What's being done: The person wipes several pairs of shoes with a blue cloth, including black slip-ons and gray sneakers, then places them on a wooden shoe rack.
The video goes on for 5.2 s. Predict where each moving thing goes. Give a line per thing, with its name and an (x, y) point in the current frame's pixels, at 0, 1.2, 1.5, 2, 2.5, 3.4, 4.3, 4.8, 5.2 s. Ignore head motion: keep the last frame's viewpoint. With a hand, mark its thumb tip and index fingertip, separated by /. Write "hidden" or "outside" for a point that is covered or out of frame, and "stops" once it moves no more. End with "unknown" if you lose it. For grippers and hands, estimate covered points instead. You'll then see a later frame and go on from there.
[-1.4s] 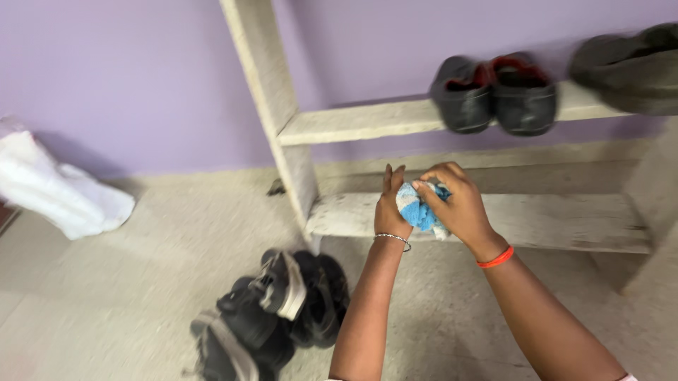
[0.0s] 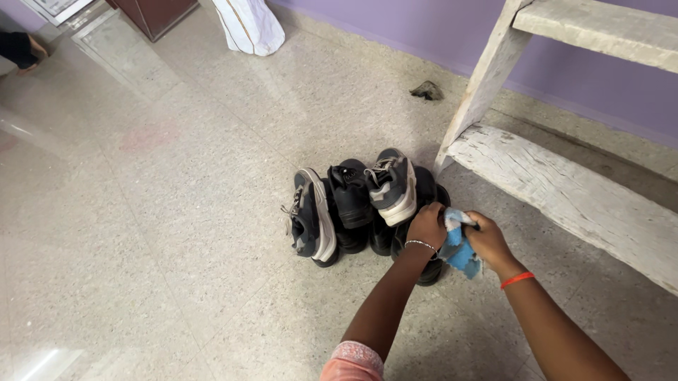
blue and white cloth: (458, 243) (488, 240) (496, 237) (539, 265) (528, 267) (471, 227) (467, 239) (473, 270) (461, 289)
gray sneaker with white laces: (392, 186) (391, 169) (442, 173) (488, 231) (489, 238) (462, 262) (462, 262) (462, 262) (479, 250)
gray sneaker with white laces: (310, 216) (310, 216) (310, 216) (310, 216) (310, 216) (310, 216) (317, 206) (331, 124) (456, 203)
left hand: (441, 217)/(442, 209) (413, 199)/(407, 182) (466, 231)/(462, 207) (504, 295)/(507, 280) (477, 281)/(487, 270) (450, 213)/(450, 199) (317, 215)/(302, 203) (346, 170)/(332, 159) (451, 222)/(456, 208)
right hand: (464, 227)/(456, 218) (496, 228)/(496, 222) (509, 224)/(506, 220) (535, 240)/(537, 237) (535, 251)/(540, 243) (476, 215)/(479, 209) (475, 222)/(481, 213) (465, 261)/(479, 259) (460, 297)/(471, 279)

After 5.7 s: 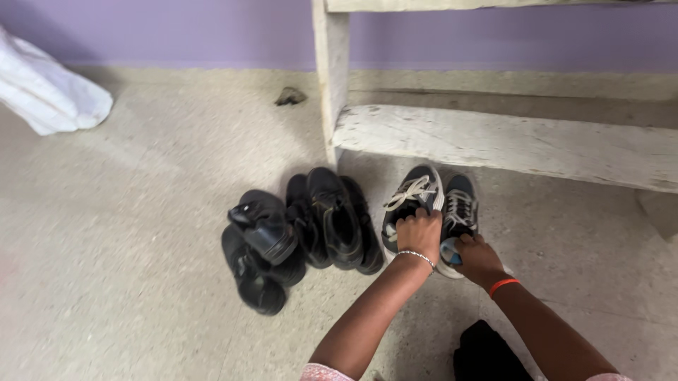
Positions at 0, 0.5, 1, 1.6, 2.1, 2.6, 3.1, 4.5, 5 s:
blue and white cloth: (452, 253) (489, 233) (488, 217) (462, 200) (494, 188) (496, 187) (509, 192) (505, 258) (502, 269)
gray sneaker with white laces: (459, 220) (463, 225) (459, 221) (464, 223) (477, 225) (478, 225) (483, 224) (498, 224) (498, 227)
gray sneaker with white laces: (413, 206) (414, 211) (412, 223) stops
left hand: (430, 228)/(432, 223) (431, 236)/(430, 229) (476, 265)/(463, 256) (470, 261)/(468, 259) (470, 262)/(467, 262) (468, 261)/(466, 263) (468, 263)/(465, 263) (497, 261)/(488, 257) (469, 241)/(477, 239)
right hand: (456, 268)/(456, 247) (493, 242)/(496, 233) (486, 214)/(489, 207) (475, 206)/(461, 198) (501, 195)/(483, 181) (512, 199)/(502, 184) (520, 205)/(510, 194) (514, 268)/(517, 257) (518, 276)/(516, 265)

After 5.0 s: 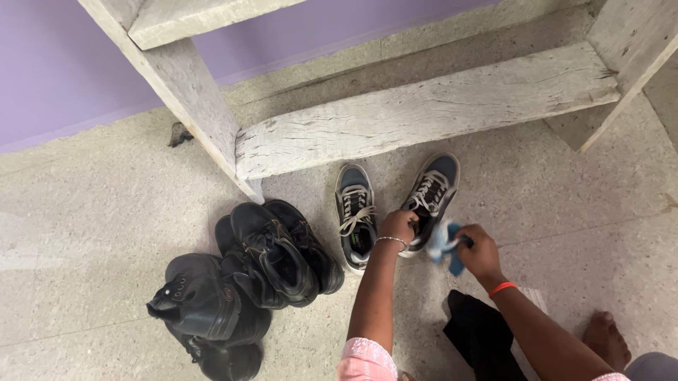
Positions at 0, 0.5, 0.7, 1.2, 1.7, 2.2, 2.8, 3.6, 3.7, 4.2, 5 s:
blue and white cloth: (446, 242) (441, 237) (428, 238) (446, 200) (422, 200) (447, 180) (507, 164) (483, 180) (468, 182) (472, 183) (448, 185)
gray sneaker with white laces: (429, 203) (428, 204) (430, 203) (427, 209) (444, 205) (438, 207) (445, 207) (438, 209) (436, 209) (432, 207) (436, 200)
left hand: (408, 226)/(416, 219) (405, 241)/(413, 226) (407, 249)/(408, 238) (428, 249)/(427, 251) (398, 241)/(413, 241) (400, 239)/(413, 240) (406, 241)/(411, 240) (415, 244)/(413, 247) (414, 241)/(413, 244) (408, 241)/(412, 241) (436, 237)/(430, 222)
right hand: (462, 244)/(457, 234) (456, 237)/(452, 237) (428, 244)/(439, 242) (450, 207)/(457, 183) (432, 203)/(423, 190) (448, 197)/(438, 192) (488, 184)/(487, 180) (496, 184)/(482, 171) (480, 186)/(466, 173) (484, 194)/(469, 185) (463, 198)/(451, 185)

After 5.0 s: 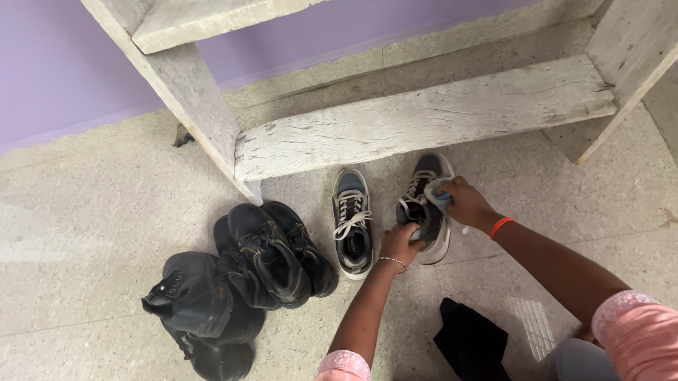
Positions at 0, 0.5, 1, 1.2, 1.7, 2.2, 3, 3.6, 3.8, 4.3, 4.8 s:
blue and white cloth: (438, 194) (448, 239) (443, 200) (450, 191) (438, 173) (390, 219) (460, 180) (432, 196) (424, 204) (410, 214) (423, 176)
gray sneaker with white laces: (425, 207) (423, 201) (427, 207) (430, 213) (425, 214) (434, 206) (434, 214) (415, 206) (399, 205) (390, 205) (401, 208)
left hand: (424, 244)/(418, 229) (423, 237)/(414, 224) (429, 244)/(421, 231) (431, 257)/(427, 245) (423, 258)/(420, 257) (433, 257)/(427, 250) (424, 254)/(424, 250) (421, 247)/(420, 239) (417, 242)/(410, 238) (405, 239)/(395, 229) (410, 246)/(403, 237)
right hand: (452, 206)/(440, 194) (456, 242)/(442, 234) (460, 208)/(445, 195) (467, 199)/(450, 187) (447, 178)/(437, 162) (394, 223)/(389, 224) (468, 173)/(455, 163) (442, 202)/(430, 197) (434, 205)/(420, 199) (416, 228)/(406, 203) (430, 180)/(425, 161)

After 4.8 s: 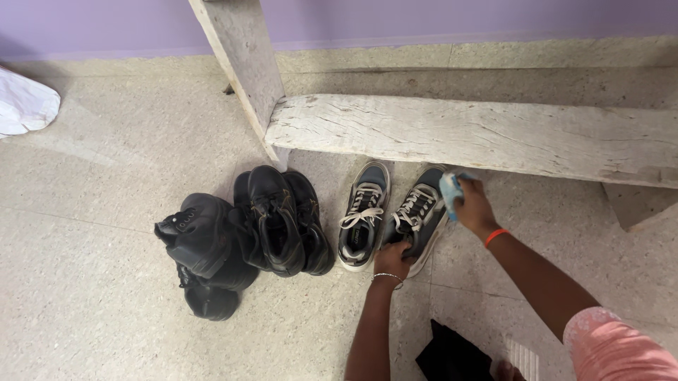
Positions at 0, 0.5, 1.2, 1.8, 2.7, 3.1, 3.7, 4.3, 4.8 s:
blue and white cloth: (451, 194) (426, 204) (438, 200) (430, 205) (437, 195) (392, 232) (398, 220) (419, 194) (424, 119)
gray sneaker with white laces: (417, 219) (409, 220) (409, 217) (410, 215) (430, 228) (459, 229) (460, 229) (410, 221) (405, 167)
left hand: (413, 260)/(410, 248) (406, 256)/(399, 243) (406, 255)/(399, 242) (409, 256)/(402, 242) (419, 271)/(425, 261) (430, 272)/(428, 264) (423, 269)/(422, 262) (364, 239)/(370, 233) (356, 201)/(361, 192)
right hand: (458, 200)/(459, 179) (434, 229)/(421, 213) (448, 210)/(442, 190) (435, 216)/(434, 194) (439, 215)/(428, 202) (408, 246)/(397, 243) (410, 238)/(399, 232) (424, 214)/(417, 197) (420, 156)/(410, 134)

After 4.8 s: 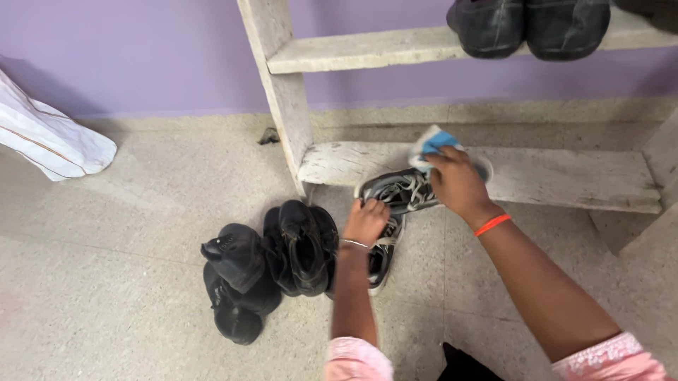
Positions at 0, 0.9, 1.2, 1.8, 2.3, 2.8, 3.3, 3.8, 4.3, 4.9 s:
blue and white cloth: (434, 147) (440, 176) (432, 147) (464, 142) (474, 144) (381, 175) (487, 142) (493, 158) (453, 200) (435, 191)
gray sneaker with white laces: (420, 188) (418, 166) (422, 165) (435, 168) (441, 173) (452, 175) (441, 170) (438, 170) (427, 164) (422, 161)
left hand: (380, 216)/(384, 209) (413, 211)/(410, 206) (413, 212)/(415, 207) (418, 214)/(421, 204) (419, 216)/(423, 208) (419, 219)/(420, 210) (416, 212)/(419, 203) (417, 211)/(419, 202) (415, 206)/(416, 195) (409, 202)/(410, 188)
right hand: (433, 174)/(425, 158) (439, 180)/(443, 162) (438, 173)/(428, 159) (468, 159)/(461, 145) (478, 154)/(472, 142) (392, 203)/(375, 189) (489, 156)/(481, 141) (490, 173)/(506, 158) (455, 198)/(450, 187) (436, 194)/(443, 178)

